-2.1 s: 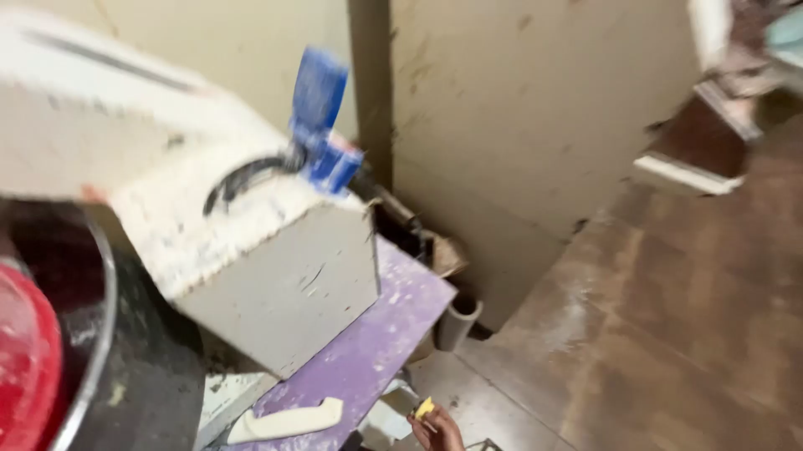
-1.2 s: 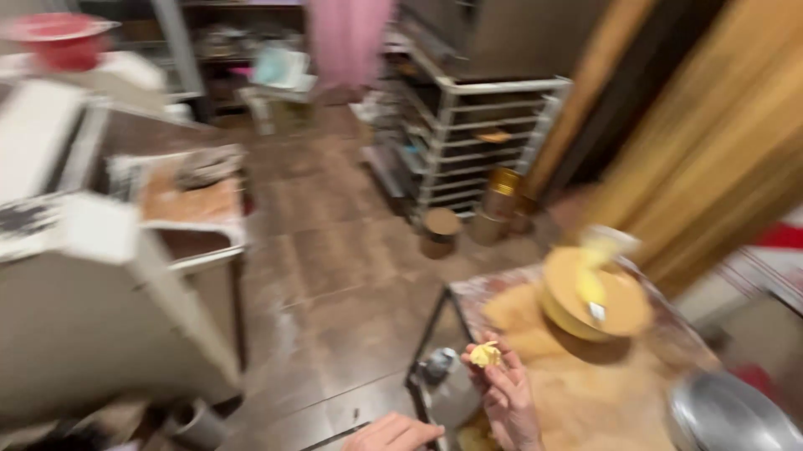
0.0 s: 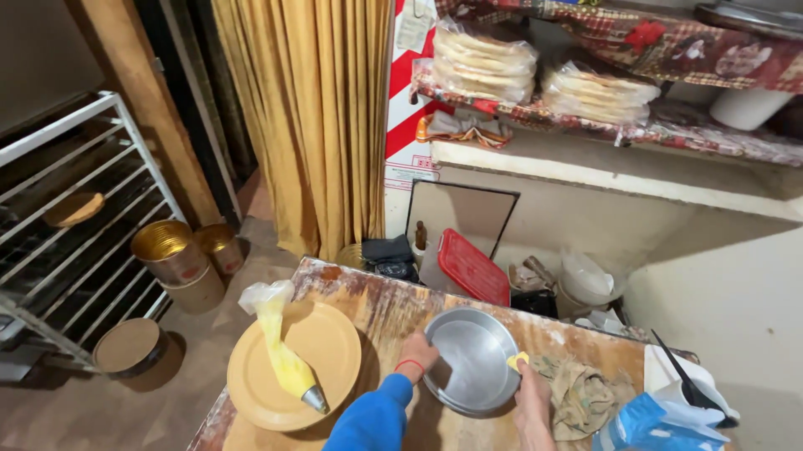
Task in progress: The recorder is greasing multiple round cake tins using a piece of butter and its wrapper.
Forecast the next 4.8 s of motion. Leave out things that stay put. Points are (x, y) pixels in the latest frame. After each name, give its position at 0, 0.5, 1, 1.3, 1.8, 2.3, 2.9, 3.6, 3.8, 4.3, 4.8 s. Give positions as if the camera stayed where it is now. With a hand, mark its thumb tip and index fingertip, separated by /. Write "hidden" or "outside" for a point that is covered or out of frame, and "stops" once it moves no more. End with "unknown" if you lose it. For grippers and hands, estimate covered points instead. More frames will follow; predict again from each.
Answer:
piece of yellow butter: (517, 361) (499, 356) (445, 362) (389, 421) (417, 401) (431, 337) (424, 355) (414, 381) (384, 412) (417, 366) (426, 352)
round metal cake tin: (470, 358) (455, 368) (424, 427) (406, 405) (399, 404) (413, 415) (380, 400) (379, 391) (366, 383) (370, 381) (384, 388)
left hand: (432, 345)/(423, 336) (407, 357)/(404, 333) (377, 424)/(372, 382) (349, 403)/(351, 365) (337, 402)/(342, 361) (366, 413)/(361, 367) (323, 373)/(335, 339) (335, 381)/(335, 339) (316, 380)/(317, 341) (311, 384)/(315, 345) (319, 391)/(326, 354)
right hand: (522, 361)/(517, 361) (506, 366)/(507, 357) (435, 366)/(446, 352) (383, 430)/(392, 405) (411, 411)/(422, 389) (418, 335)/(430, 327) (424, 427)/(400, 417) (414, 395)/(417, 381) (378, 418)/(388, 402) (412, 378)/(423, 361) (420, 360)/(430, 348)

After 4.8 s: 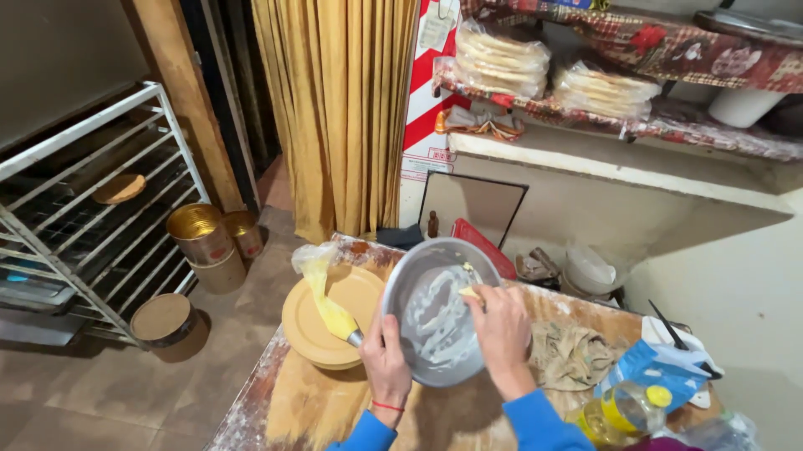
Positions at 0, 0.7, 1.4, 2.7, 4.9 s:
piece of yellow butter: (469, 293) (456, 313) (420, 366) (457, 322) (494, 402)
round metal cake tin: (442, 312) (444, 321) (430, 318) (434, 348) (491, 428)
round metal cake tin: (507, 316) (507, 316) (507, 316) (507, 316) (502, 297)
left hand: (387, 315)/(388, 290) (390, 324)/(389, 299) (376, 307)/(379, 288) (406, 327)/(406, 299) (414, 326)/(415, 322)
right hand: (465, 300)/(472, 291) (449, 327)/(453, 314) (440, 376)/(425, 364) (469, 341)/(458, 325) (517, 412)/(523, 397)

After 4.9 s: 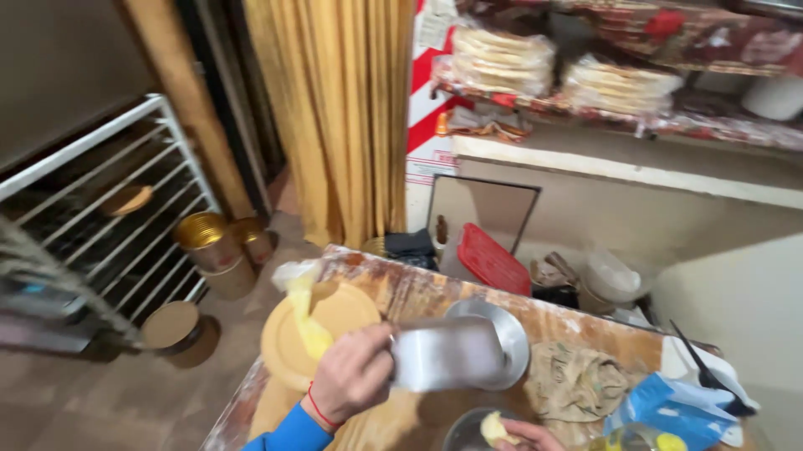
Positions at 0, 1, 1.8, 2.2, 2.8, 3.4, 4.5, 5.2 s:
piece of yellow butter: (494, 428) hidden hidden (421, 377) (420, 350) (395, 359) hidden hidden
round metal cake tin: (445, 355) (416, 413) (398, 408) (377, 404) (395, 407) (388, 384) (378, 371) (386, 429)
left hand: (385, 360)/(384, 357) (370, 385)/(373, 353) (353, 364)/(362, 335) (347, 375)/(350, 339) (347, 383)/(358, 353) (340, 366)/(346, 336) (329, 355)/(336, 330) (361, 375)/(370, 345)
right hand: (519, 442)/(526, 424) (382, 372)/(383, 356) (427, 367)/(406, 349) (425, 389)/(426, 374) (419, 356)/(426, 349) (395, 366)/(401, 354) (365, 426)/(360, 415) (430, 371)/(415, 359)

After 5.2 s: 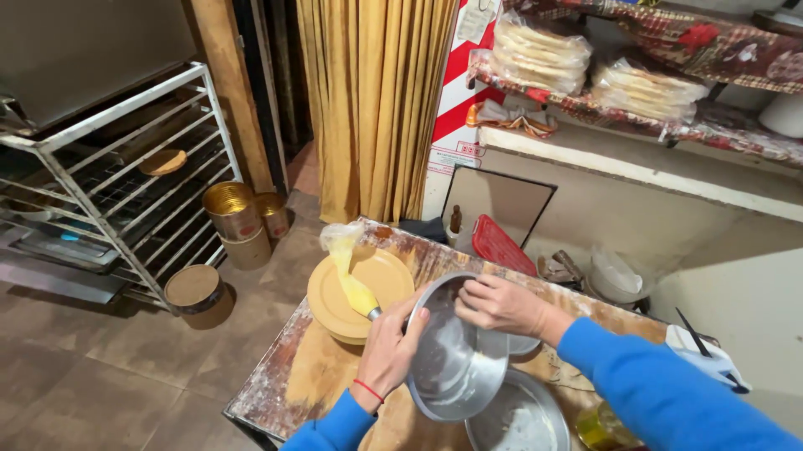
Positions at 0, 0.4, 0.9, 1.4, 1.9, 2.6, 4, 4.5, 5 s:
piece of yellow butter: hidden (464, 352) (466, 324) (467, 297) hidden hidden hidden hidden (558, 383)
round metal cake tin: (457, 347) (454, 342) (446, 338) (453, 344) (456, 347) (453, 356) (410, 372) stops
round metal cake tin: (523, 342) (523, 342) (523, 342) (523, 342) (523, 342) (523, 342) (519, 307) (519, 307) (538, 283)
left hand: (424, 309)/(428, 287) (432, 331)/(431, 298) (428, 362)/(425, 326) (415, 352)/(408, 320) (408, 342)/(407, 316) (402, 342)/(404, 320) (469, 307)/(463, 300) (468, 300)/(463, 297) (483, 282)/(474, 275)
right hand: (475, 318)/(463, 307) (468, 365)/(464, 351) (428, 357)/(419, 351) (468, 305)/(478, 295) (449, 320)/(449, 308) (416, 356)/(415, 346) unknown

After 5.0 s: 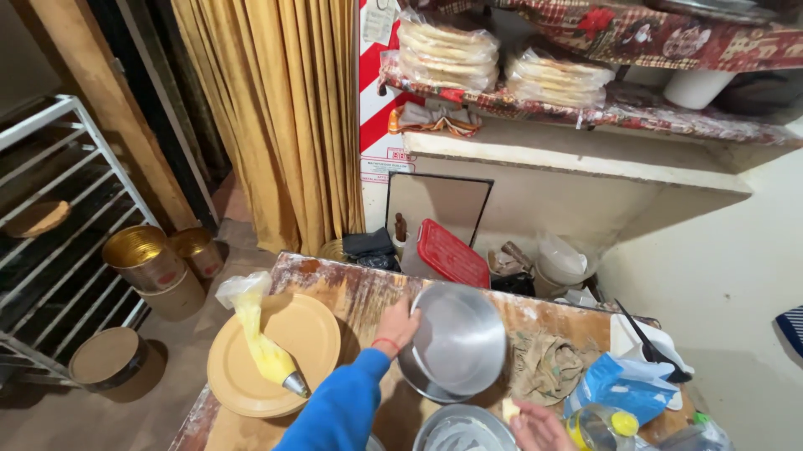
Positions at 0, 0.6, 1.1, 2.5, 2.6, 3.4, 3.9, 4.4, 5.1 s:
piece of yellow butter: (509, 410) (462, 320) (435, 409) (434, 334) (419, 343) hidden hidden hidden (430, 372)
round metal cake tin: (457, 337) (457, 382) (445, 401) (419, 388) (420, 389) (427, 384) (416, 386) (426, 380) (410, 379)
left hand: (420, 311)/(411, 303) (407, 372)/(403, 335) (382, 375)/(383, 339) (360, 365)/(364, 330) (360, 365)/(364, 330) (384, 370)/(377, 326) (362, 341)/(370, 309) (384, 321)/(392, 297) (381, 342)/(384, 303)
right hand: (514, 422)/(520, 407) (454, 325)/(461, 312) (460, 371)/(461, 360) (431, 342)/(439, 327) (416, 356)/(424, 339) (406, 318)/(410, 308) (430, 442)/(414, 434) (440, 333)/(414, 317) (430, 383)/(440, 370)

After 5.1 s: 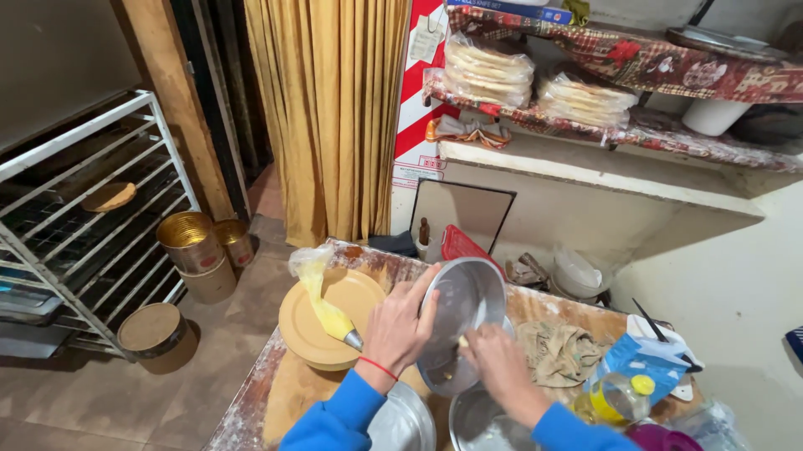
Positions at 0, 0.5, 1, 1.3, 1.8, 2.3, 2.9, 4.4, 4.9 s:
piece of yellow butter: (463, 341) (465, 326) (467, 310) (475, 288) hidden hidden hidden hidden (547, 298)
round metal cake tin: (459, 326) (445, 319) (449, 318) (467, 335) (460, 326) (463, 322) (458, 342) (406, 282) (406, 282)
round metal cake tin: (508, 331) (508, 331) hidden hidden hidden hidden hidden (466, 344) (519, 324)
left hand: (435, 294)/(438, 264) (410, 299)/(409, 267) (400, 293)/(402, 267) (411, 304)/(410, 280) (405, 300)/(408, 276) (427, 313)/(427, 278) (430, 342)/(428, 308) (434, 341)/(428, 343) (468, 303)/(465, 282)
right hand: (463, 350)/(471, 340) (434, 364)/(438, 358) (466, 320)/(472, 307) (472, 296)/(479, 286) (453, 317)/(455, 313) (484, 342)/(482, 339) (465, 308)/(464, 308) unknown

